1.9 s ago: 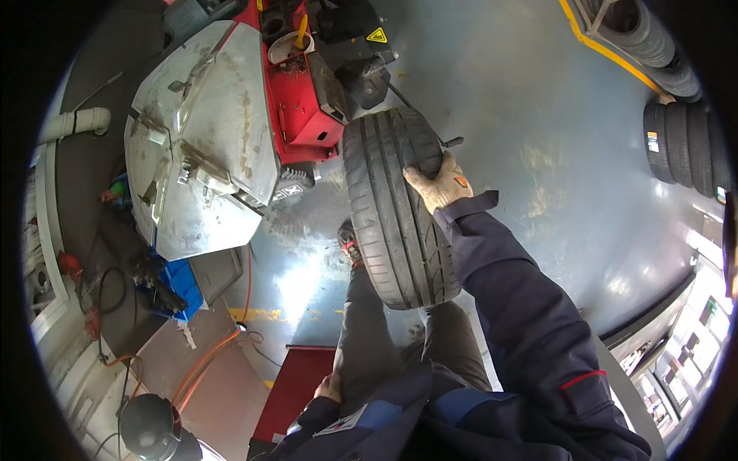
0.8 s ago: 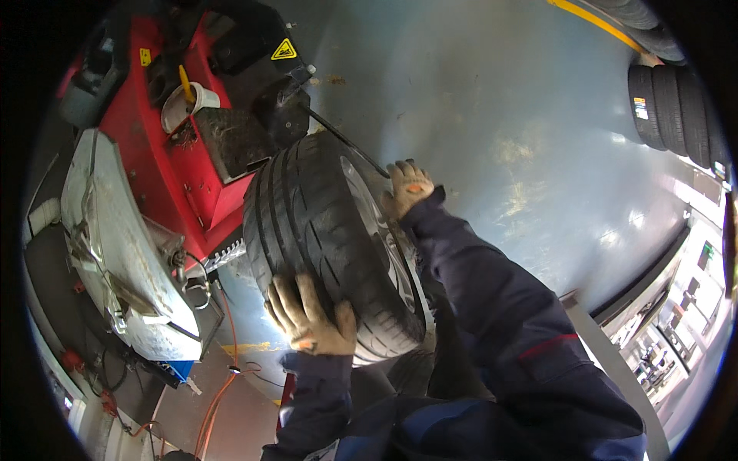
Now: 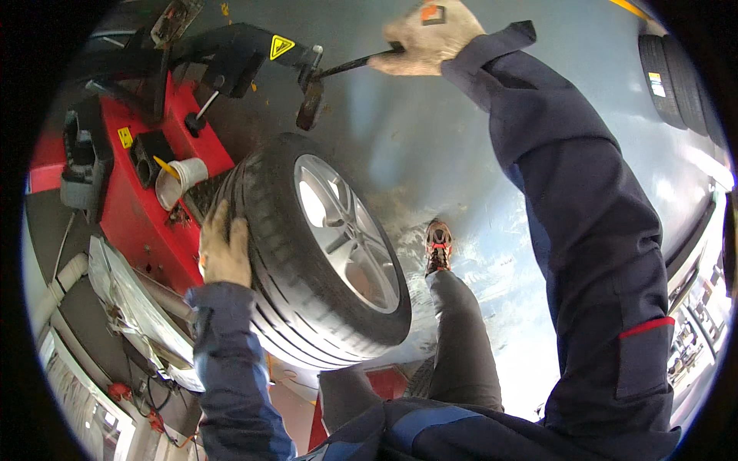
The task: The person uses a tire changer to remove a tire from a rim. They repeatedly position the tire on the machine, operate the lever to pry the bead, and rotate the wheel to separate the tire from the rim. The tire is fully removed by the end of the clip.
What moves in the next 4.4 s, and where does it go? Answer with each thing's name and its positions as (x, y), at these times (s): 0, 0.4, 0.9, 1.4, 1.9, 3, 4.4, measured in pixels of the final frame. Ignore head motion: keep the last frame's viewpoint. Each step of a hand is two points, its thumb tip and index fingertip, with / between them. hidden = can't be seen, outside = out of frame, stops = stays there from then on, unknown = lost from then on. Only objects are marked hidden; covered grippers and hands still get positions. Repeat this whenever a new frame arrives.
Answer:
car wheel with black tire and silver rim: (314, 251) (304, 242) (301, 243) (302, 243) (300, 244) (276, 240) (273, 255)
black bead breaker blade with lever handle: (316, 78) (304, 82) (296, 85) (299, 89) (297, 90) (283, 93) (271, 112)
left hand: (236, 223)/(221, 204) (220, 173)/(216, 161) (221, 171)/(219, 158) (220, 164)/(217, 154) (223, 171)/(214, 161) (237, 234)/(214, 202) (237, 238)/(216, 205)
right hand: (376, 60)/(408, 43) (320, 38)/(349, 23) (302, 19)/(320, 8) (282, 36)/(297, 18) outside/(309, 4) (261, 45)/(274, 31) (250, 48)/(261, 42)

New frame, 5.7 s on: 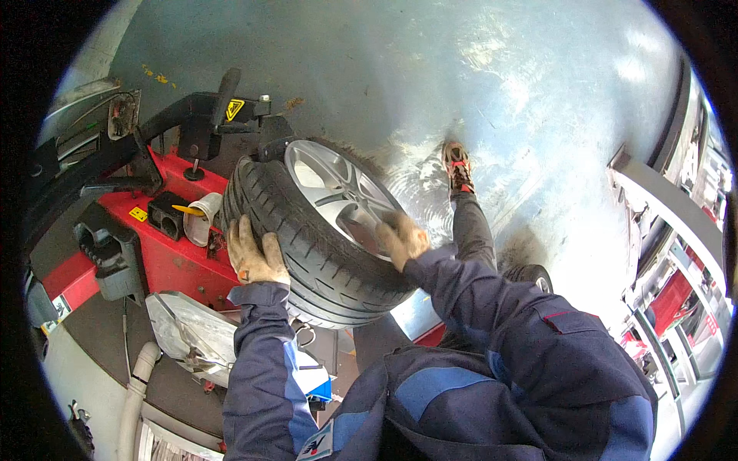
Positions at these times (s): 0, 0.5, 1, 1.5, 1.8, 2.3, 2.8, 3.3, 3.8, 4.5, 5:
car wheel with black tire and silver rim: (317, 230) (326, 230) (323, 231) (325, 233) (324, 232) (322, 230) (317, 237) (327, 226) (336, 223) (334, 224) (332, 216)
left hand: (268, 234)/(241, 217) (263, 236)/(239, 218) (266, 236)/(243, 216) (266, 239)/(243, 217) (265, 241)/(243, 218) (260, 246)/(237, 224) (288, 304)/(245, 289) (300, 261)/(249, 241) (294, 269)/(256, 247) (373, 296)/(320, 274) (259, 259)/(236, 252)
right hand: (379, 225)/(384, 215) (377, 255)/(384, 236) (380, 258)/(381, 243) (396, 257)/(399, 254) (391, 243)/(401, 238) (381, 213)/(386, 212) (374, 189)/(375, 195) (382, 190)/(384, 191) (403, 222)/(399, 222) (388, 200)/(385, 198) (372, 218)/(379, 223)

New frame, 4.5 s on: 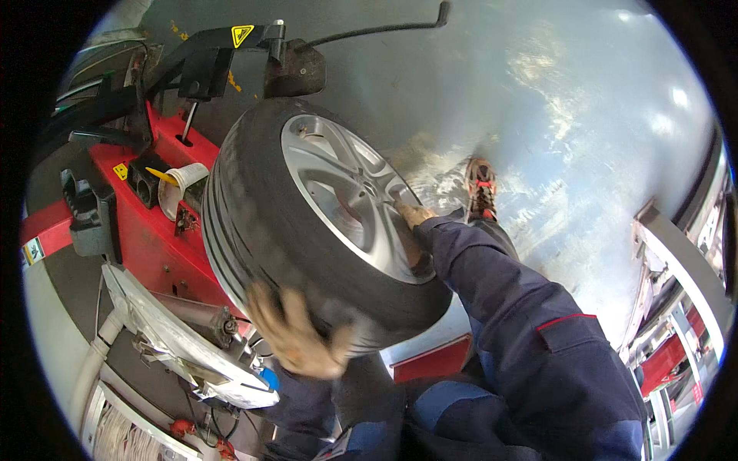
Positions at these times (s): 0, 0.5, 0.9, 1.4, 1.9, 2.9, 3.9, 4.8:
car wheel with black tire and silver rim: (325, 225) (323, 215) (359, 208) (325, 219) (313, 206) (289, 190) (281, 193) (284, 199)
black bead breaker blade with lever handle: (309, 48) (309, 48) (309, 48) (309, 48) (311, 44) (266, 57) (267, 55) (262, 64)
left hand: (350, 328)/(284, 287) (221, 250)/(202, 235) unknown
right hand: (396, 209)/(394, 207) (372, 227)/(380, 234) (427, 193)/(431, 205) (348, 195)/(364, 198) (415, 46)/(423, 23) outside (208, 0)/outside (203, 19)/(211, 20)

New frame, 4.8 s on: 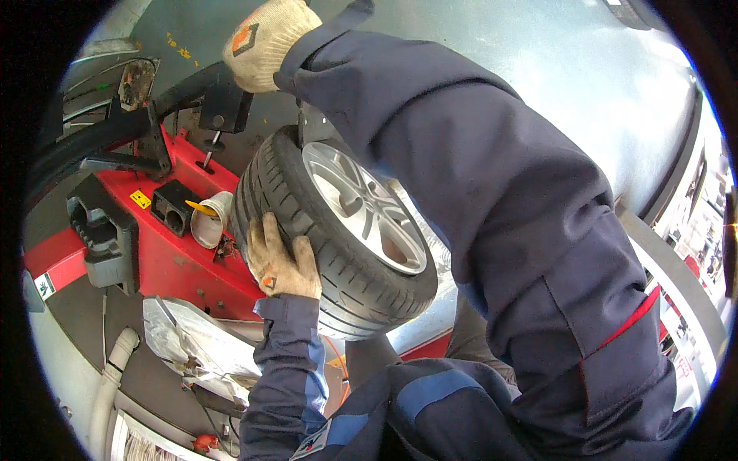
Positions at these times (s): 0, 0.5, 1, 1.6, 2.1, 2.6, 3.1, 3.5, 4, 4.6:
car wheel with black tire and silver rim: (336, 233) (337, 230) (337, 234) (343, 240) (345, 240) (344, 234) (336, 233) (322, 231) (319, 234) (327, 224)
black bead breaker blade with lever handle: (307, 113) (309, 116) (307, 125) (304, 122) (304, 122) (304, 122) (310, 116) (300, 104) (297, 106) (305, 93)
left hand: (299, 239)/(266, 215) (299, 236)/(266, 211) (300, 241)/(268, 215) (287, 231)/(260, 209) (279, 234)/(254, 211) (282, 235)/(254, 212) (295, 227)/(264, 205) (306, 222)/(273, 200) (310, 218)/(274, 199) (361, 185)/(332, 154)
right hand: (256, 65)/(261, 65) (262, 61)/(267, 61) (256, 69)/(264, 64) (379, 136)/(384, 116) (373, 303)/(384, 263) (368, 305)/(380, 256) (258, 60)/(280, 51) (280, 54)/(309, 41) (288, 52)/(314, 40) (321, 23)/(345, 14)

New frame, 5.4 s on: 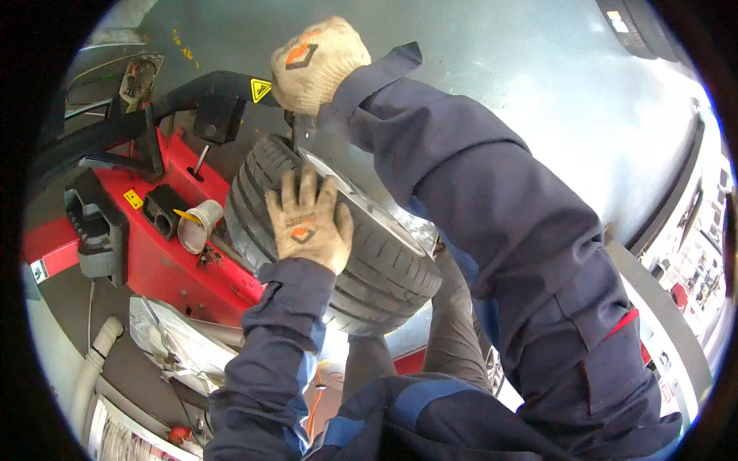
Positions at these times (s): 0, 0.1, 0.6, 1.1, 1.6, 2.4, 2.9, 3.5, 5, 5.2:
car wheel with black tire and silver rim: (332, 234) (334, 233) (305, 242) (311, 242) (329, 233) (361, 279) (388, 319) (417, 333) (375, 266) (372, 264)
black bead breaker blade with lever handle: (299, 124) (299, 120) (292, 112) (294, 111) (304, 86) (305, 129) stops
left hand: (340, 207)/(328, 180) (351, 197)/(338, 176) (347, 217)/(333, 217) (365, 196)/(343, 196) (364, 187)/(376, 171) (451, 316)/(441, 313) (359, 345)/(353, 339) (478, 316)/(465, 309) (438, 303)/(399, 307) (440, 309)/(399, 313)
right hand: (286, 80)/(304, 75) (294, 78)/(309, 73) (279, 64)/(296, 58) (290, 57)/(309, 48) (349, 9)/(364, 7) (406, 219)/(399, 195) (396, 315)/(400, 276) (392, 366)/(384, 332) (379, 210)/(414, 167) (384, 223)/(418, 176)

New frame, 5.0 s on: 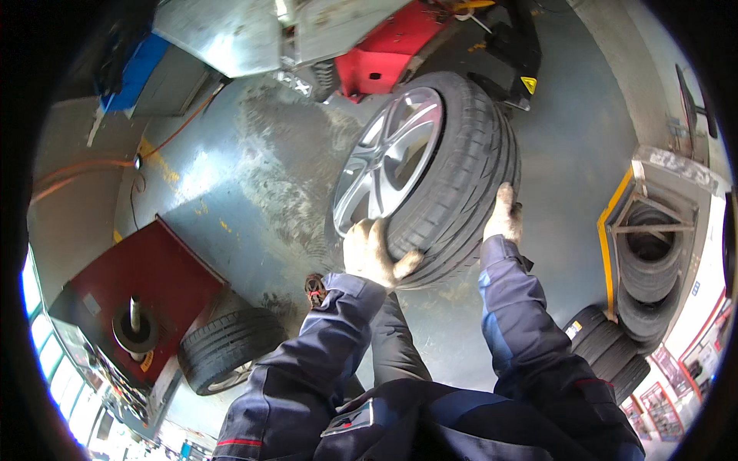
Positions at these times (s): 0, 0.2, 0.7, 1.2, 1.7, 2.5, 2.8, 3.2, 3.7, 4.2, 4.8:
car wheel with black tire and silver rim: (427, 181) (435, 178) (394, 166) (394, 184) (407, 156) (467, 135) (470, 133) (477, 130) (475, 128) stops
black bead breaker blade with lever handle: (496, 92) (496, 92) (496, 92) (496, 92) (496, 92) (498, 119) (500, 119) (514, 105) (512, 109) stops
left hand: (420, 258)/(381, 218) (415, 262)/(378, 220) (279, 192)/(291, 195) (315, 181)/(319, 173) (330, 152)/(340, 144) (448, 106)/(471, 72) (447, 107)/(474, 72) (454, 115)/(480, 80) (449, 118)/(476, 84) stops
right hand: (503, 180)/(507, 201) (493, 185)/(501, 205) (424, 196)/(440, 192) (432, 208)/(438, 201) (465, 138)/(479, 162) (511, 178)/(516, 183) (515, 186)/(514, 183) (564, 114)/(565, 110) (561, 113)/(562, 105) (561, 112)/(562, 108) (560, 107)/(561, 106)

